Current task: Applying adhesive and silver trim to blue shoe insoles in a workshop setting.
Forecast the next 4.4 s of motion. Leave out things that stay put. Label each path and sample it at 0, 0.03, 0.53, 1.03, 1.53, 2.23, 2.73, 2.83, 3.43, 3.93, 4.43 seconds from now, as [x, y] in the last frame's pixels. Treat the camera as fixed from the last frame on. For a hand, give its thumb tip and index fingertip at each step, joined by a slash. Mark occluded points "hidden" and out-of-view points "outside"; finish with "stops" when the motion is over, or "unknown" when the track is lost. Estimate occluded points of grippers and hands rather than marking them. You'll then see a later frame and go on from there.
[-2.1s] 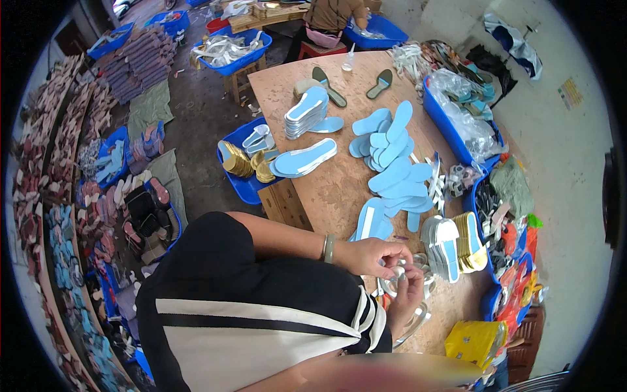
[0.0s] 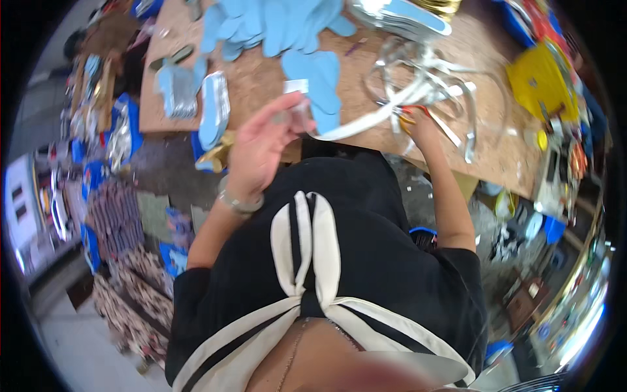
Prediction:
light blue insole: [313, 80] [313, 80] [313, 80] [313, 80] [314, 83] [226, 89] [233, 99] [232, 99] [230, 103] [227, 96] [214, 94]
long silver trim strip: [367, 121] [366, 122] [336, 118] [355, 118] [357, 131] [294, 94] [229, 119] [228, 120] [224, 120] [242, 137] [198, 90]
left hand: [269, 124]/[289, 99] [288, 121]/[295, 97] [287, 118]/[280, 99] [322, 125]/[326, 118] [326, 144]/[336, 137] [174, 110]/[187, 85] [183, 130]/[185, 104] [184, 131]/[183, 104] [187, 132]/[183, 107] [198, 144]/[190, 95] [159, 124]/[185, 67]
right hand: [412, 117]/[414, 109] [410, 122]/[412, 111] [400, 119]/[404, 112] [356, 99]/[353, 101] [326, 110]/[331, 112] [288, 81]/[266, 69] [220, 102]/[214, 99] [219, 101]/[212, 98] [220, 107]/[214, 105] [206, 115]/[211, 110] [221, 94]/[212, 82]

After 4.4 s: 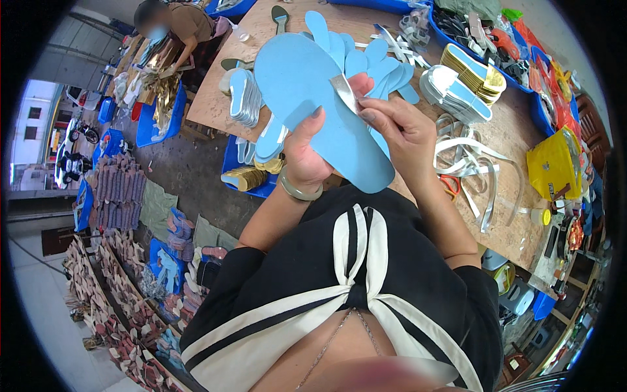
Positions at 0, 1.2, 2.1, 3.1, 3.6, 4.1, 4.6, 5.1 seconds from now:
light blue insole: [323, 111] [345, 114] [300, 98] [302, 78] [324, 96] [338, 129] [340, 113] [340, 120]
long silver trim strip: [351, 100] [359, 140] [345, 110] [367, 94] [346, 61] [372, 75] [347, 81] [348, 95]
left hand: [318, 106]/[347, 76] [346, 115]/[356, 105] [325, 104]/[333, 90] [245, 79]/[208, 67] [328, 109]/[327, 98] [364, 100]/[372, 96] [312, 68]/[333, 58] [331, 79]/[327, 68]
right hand: [370, 113]/[366, 100] [355, 117]/[358, 126] [360, 132]/[358, 128] [382, 100]/[383, 98] [343, 36]/[326, 21] [376, 61]/[380, 48] [365, 94]/[361, 84] [366, 98]/[360, 89]

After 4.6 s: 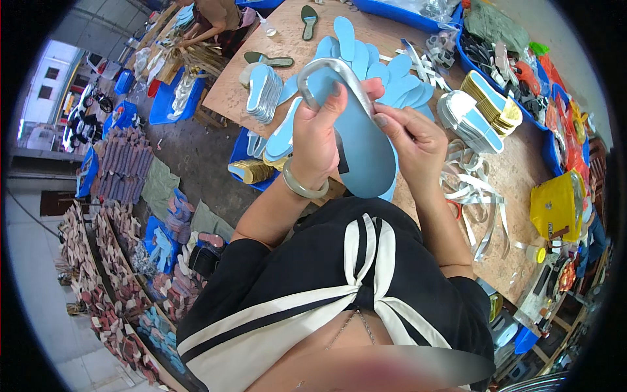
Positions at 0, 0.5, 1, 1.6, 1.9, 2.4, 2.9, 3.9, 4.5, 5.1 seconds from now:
light blue insole: [355, 132] [353, 138] [338, 130] [332, 126] [338, 126] [375, 131] [377, 140] [372, 149] [364, 154] [381, 156]
long silver trim strip: [366, 102] [364, 113] [367, 124] [374, 128] [372, 127] [404, 152] [472, 179] [460, 173] [465, 181] [465, 181]
orange-handled scissors: [455, 208] [455, 208] [455, 208] [455, 208] [455, 208] [455, 208] [441, 207] [421, 210] [406, 200] [442, 207]
left hand: [334, 85]/[356, 77] [351, 97]/[348, 85] [348, 115]/[351, 97] [337, 104]/[347, 98] [351, 112]/[359, 100] [383, 145]/[397, 138] [386, 140]/[394, 136] [384, 156]/[389, 153] [373, 163]/[374, 158] [396, 165]/[407, 158]
right hand: [381, 117]/[379, 106] [382, 120]/[378, 110] [372, 133]/[371, 128] [386, 134]/[383, 127] [383, 140]/[382, 137] [411, 147]/[401, 136] [444, 210]/[446, 202] [420, 215]/[414, 200] [397, 199]/[395, 201] [415, 169]/[408, 173]

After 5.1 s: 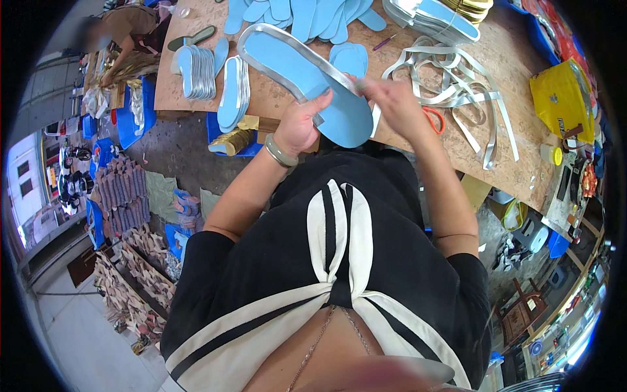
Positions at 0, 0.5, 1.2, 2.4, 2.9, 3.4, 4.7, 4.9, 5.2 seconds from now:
light blue insole: [312, 86] [329, 79] [282, 75] [260, 81] [256, 90] [280, 110] [231, 89] [233, 82] [229, 93]
left hand: [330, 91]/[346, 76] [335, 85]/[348, 81] [243, 10]/[279, 16] [216, 24]/[248, 25] [242, 56]/[267, 40] [287, 127]/[335, 119] [228, 99]/[224, 89] [233, 94]/[224, 81] [322, 111]/[322, 101]
right hand: [363, 86]/[359, 93] [354, 79]/[342, 86] [318, 85]/[315, 91] [279, 93]/[282, 93] [291, 60]/[304, 27] [284, 29]/[257, 44] [370, 92]/[373, 81] [365, 123]/[369, 99] [347, 133]/[341, 109]

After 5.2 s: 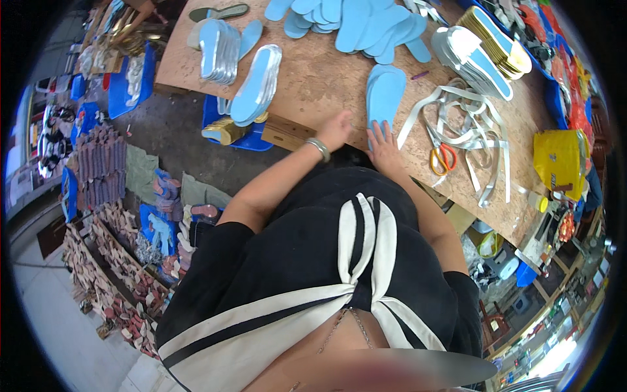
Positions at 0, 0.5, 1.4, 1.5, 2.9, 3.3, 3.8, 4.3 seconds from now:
light blue insole: [384, 100] [394, 105] [362, 143] [364, 143] [387, 122] [415, 128] [419, 140] [418, 152]
long silver trim strip: [460, 122] [460, 122] [460, 122] [460, 122] [434, 111] [429, 107] [429, 114] [426, 121]
left hand: [350, 127]/[350, 116] [360, 148]/[362, 140] [321, 120]/[325, 110] [321, 119]/[325, 110] [361, 87]/[367, 70] [390, 86]/[395, 71] [392, 91]/[398, 74] [389, 106]/[395, 86]
right hand: [368, 153]/[369, 129] [368, 143]/[370, 124] [396, 169]/[391, 158] [395, 168]/[390, 158] [448, 86]/[444, 76] [438, 90]/[434, 80] [439, 102]/[433, 94] [438, 115]/[431, 105]

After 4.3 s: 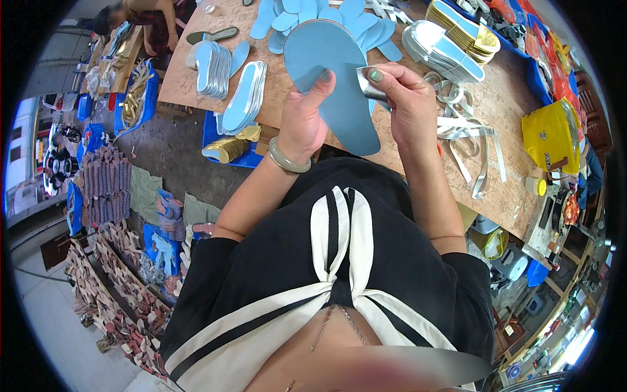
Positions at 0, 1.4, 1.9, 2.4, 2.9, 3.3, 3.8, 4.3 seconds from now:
light blue insole: [335, 85] [289, 80] [302, 84] [319, 74] [278, 65] [271, 72] [217, 77] [251, 93]
long silver trim strip: [370, 85] [335, 75] [338, 82] [339, 95] [325, 84] [325, 86] [316, 100] [329, 76]
left hand: [327, 73]/[334, 60] [279, 73]/[311, 47] [307, 83]/[328, 60] [318, 87]/[332, 75] [294, 71]/[314, 56] [307, 75]/[310, 59] [260, 84]/[267, 65] [306, 62]/[295, 31]
right hand: [375, 74]/[369, 69] [344, 90]/[336, 88] [337, 106]/[340, 102] [333, 59]/[336, 77] [348, 96]/[342, 89] [329, 99]/[328, 93] [333, 112]/[327, 104] [342, 87]/[341, 71]

